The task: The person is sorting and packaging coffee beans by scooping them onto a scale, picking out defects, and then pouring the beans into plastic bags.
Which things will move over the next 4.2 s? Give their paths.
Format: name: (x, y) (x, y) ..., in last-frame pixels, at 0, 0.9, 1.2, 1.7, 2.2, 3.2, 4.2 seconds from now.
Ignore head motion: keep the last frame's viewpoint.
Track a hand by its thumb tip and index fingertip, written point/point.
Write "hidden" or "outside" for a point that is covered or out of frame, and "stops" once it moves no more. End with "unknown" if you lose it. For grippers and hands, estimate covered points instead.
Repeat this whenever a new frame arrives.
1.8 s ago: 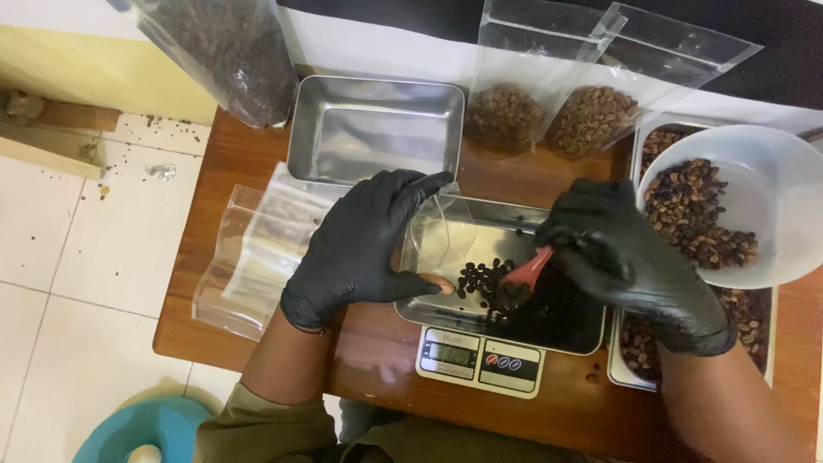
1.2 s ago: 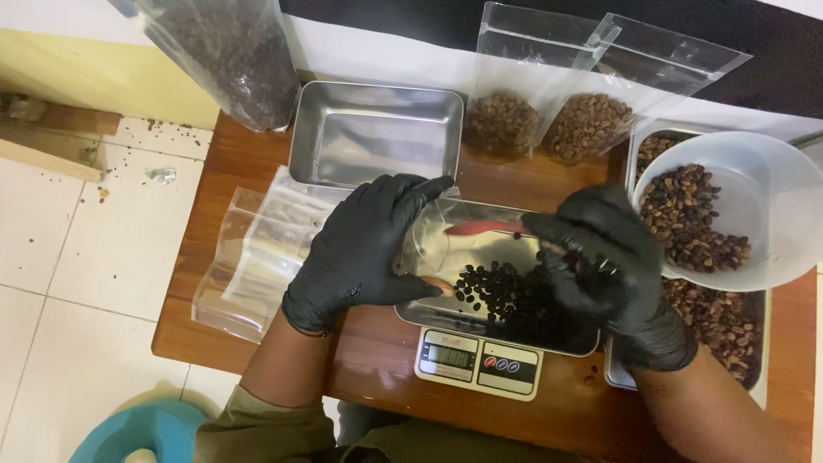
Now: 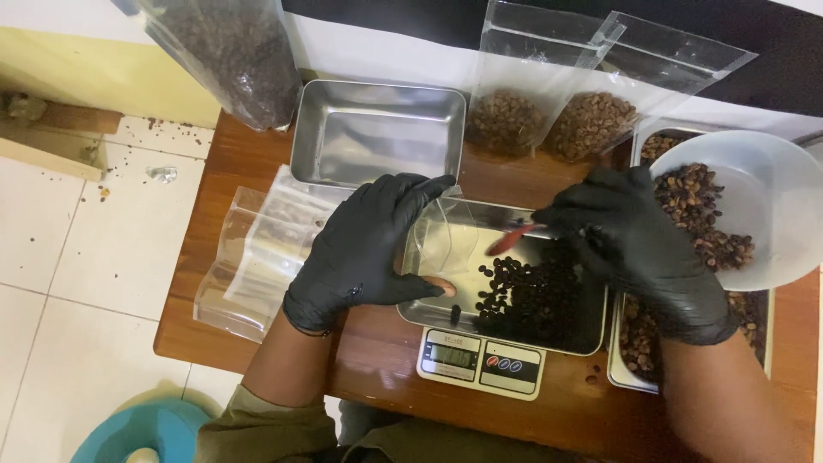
red plastic spoon: (507, 240) (530, 295) (534, 275) (474, 236) (500, 243) (532, 283) (469, 237)
right hand: (557, 234)/(540, 225) (553, 281)/(533, 283) (565, 252)/(550, 251) (540, 251)/(514, 237) (514, 249)/(488, 237) (547, 287)/(523, 270) (541, 251)/(517, 233)

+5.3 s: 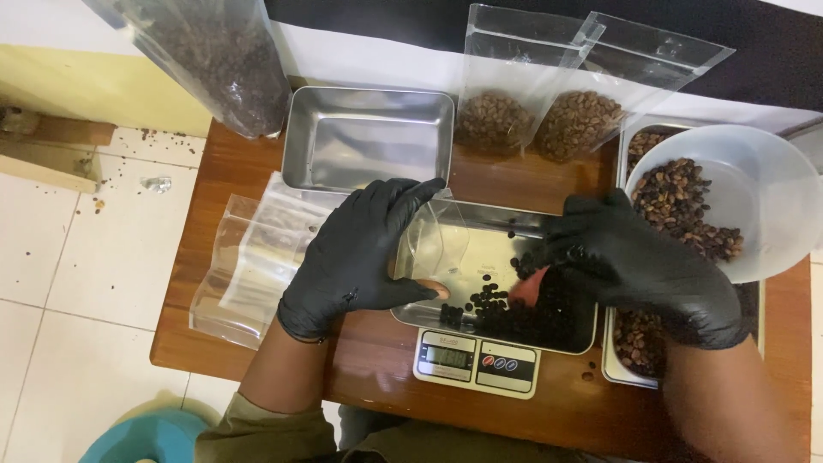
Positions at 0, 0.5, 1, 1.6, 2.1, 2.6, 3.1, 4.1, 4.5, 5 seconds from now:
red plastic spoon: (527, 288) (522, 268) (468, 233) (474, 289) (481, 270) (499, 271) (513, 243) (528, 287) (522, 284) (477, 234)
right hand: (554, 272)/(521, 276) (558, 249)/(547, 252) (539, 245)/(519, 234) (508, 285)/(479, 279) (516, 267)/(498, 261) (538, 256)/(515, 252) (547, 233)/(538, 223) (548, 283)/(532, 281) (541, 274)/(513, 266) (531, 234)/(513, 228)

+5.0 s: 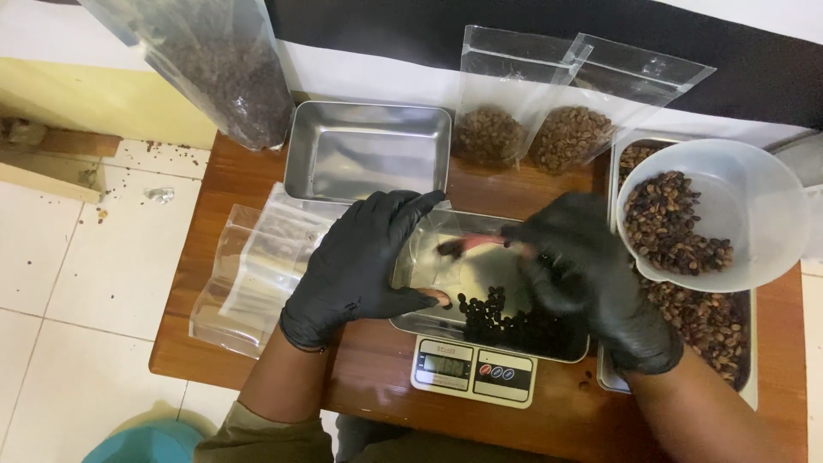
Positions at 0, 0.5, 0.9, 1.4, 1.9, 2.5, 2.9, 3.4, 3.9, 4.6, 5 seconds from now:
red plastic spoon: (472, 243) (496, 243) (490, 303) (473, 279) (521, 232) (549, 236) hidden hidden hidden hidden (520, 258)
right hand: (524, 243)/(506, 237) (533, 246)/(524, 234) (519, 282)/(501, 288) (523, 274)/(493, 272) (546, 242)/(542, 232) (558, 253)/(570, 255) (531, 287)/(524, 269) (521, 265)/(514, 258) (527, 262)/(525, 253) (519, 289)/(521, 287) (534, 265)/(531, 251)

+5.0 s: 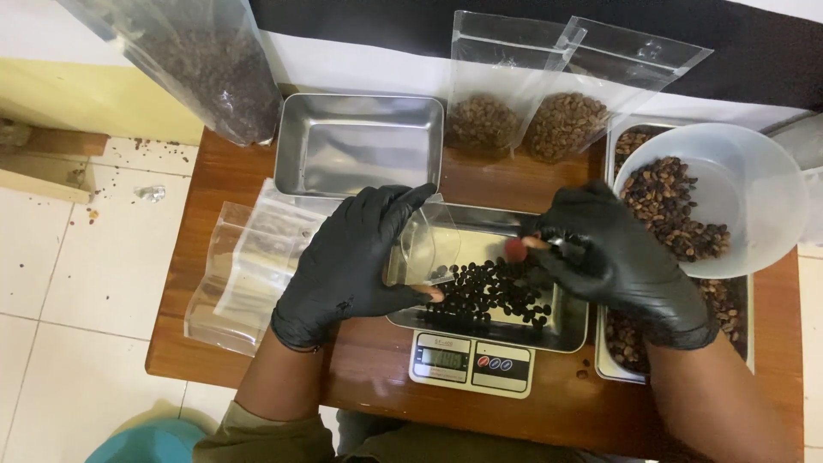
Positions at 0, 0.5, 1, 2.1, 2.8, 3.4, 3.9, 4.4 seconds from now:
red plastic spoon: (516, 250) (476, 237) (462, 274) (544, 294) (523, 246) (481, 223) (477, 199) (441, 251)
clear plastic pouch: (413, 246) (414, 246) (411, 247) (412, 245) (413, 251) (416, 249) (412, 226) (343, 236)
left hand: (444, 300)/(434, 189) (442, 303)/(433, 189) (447, 306)/(435, 190) (444, 301)/(434, 187) (448, 311)/(441, 195) (451, 307)/(441, 190) (441, 268)/(408, 165) (389, 259)/(353, 160)
right hand: (530, 256)/(526, 242) (519, 254)/(485, 226) (501, 268)/(474, 264) (568, 282)/(523, 281) (563, 226)/(536, 225) (545, 224)/(528, 205) (531, 225)/(516, 204) (490, 267)/(479, 256)

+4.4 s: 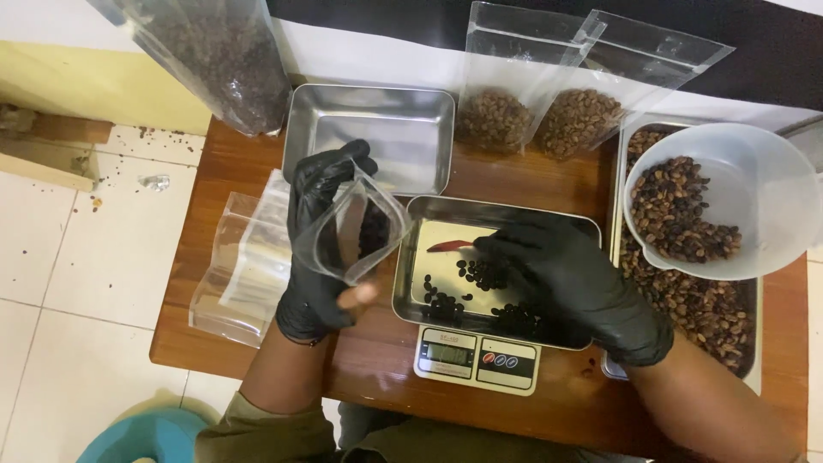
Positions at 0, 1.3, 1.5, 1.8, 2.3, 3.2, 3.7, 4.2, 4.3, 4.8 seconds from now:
red plastic spoon: (450, 246) (502, 241) (474, 243) (506, 274) (505, 277) (537, 243) (546, 212) (533, 282) (523, 288) (531, 229)
clear plastic pouch: (356, 228) (414, 236) (417, 235) (417, 234) (418, 234) (422, 236) (421, 237) (423, 238) (422, 238) (428, 254)
left hand: (402, 251)/(368, 150) (443, 287)/(446, 185) (438, 277)/(443, 180) (437, 272)/(443, 177) (437, 275)/(444, 179) (441, 276)/(448, 181) (442, 276)/(449, 182) (443, 280)/(453, 183) (445, 276)/(452, 184) (451, 294)/(456, 193)
right hand: (499, 263)/(489, 251) (548, 233)/(525, 216) (526, 244)/(506, 229) (540, 264)/(508, 259) (541, 269)/(505, 257) (574, 233)/(561, 230) (579, 214)/(575, 202) (540, 274)/(514, 254) (542, 284)/(528, 272) (577, 214)/(555, 206)

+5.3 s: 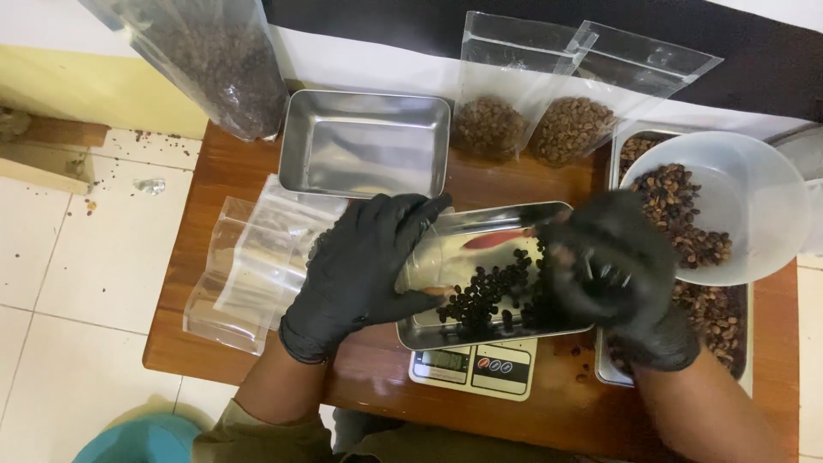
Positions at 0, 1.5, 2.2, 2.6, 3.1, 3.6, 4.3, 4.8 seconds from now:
red plastic spoon: (490, 239) (473, 265) (509, 273) (505, 269) (530, 256) (532, 229) (547, 232) (558, 248)
right hand: (555, 253)/(560, 253) (507, 260)/(491, 254) (536, 266)/(506, 255) (531, 262)/(503, 257) (562, 248)/(541, 239) (578, 214)/(565, 208) (571, 225)/(579, 228) (577, 242)/(556, 242)

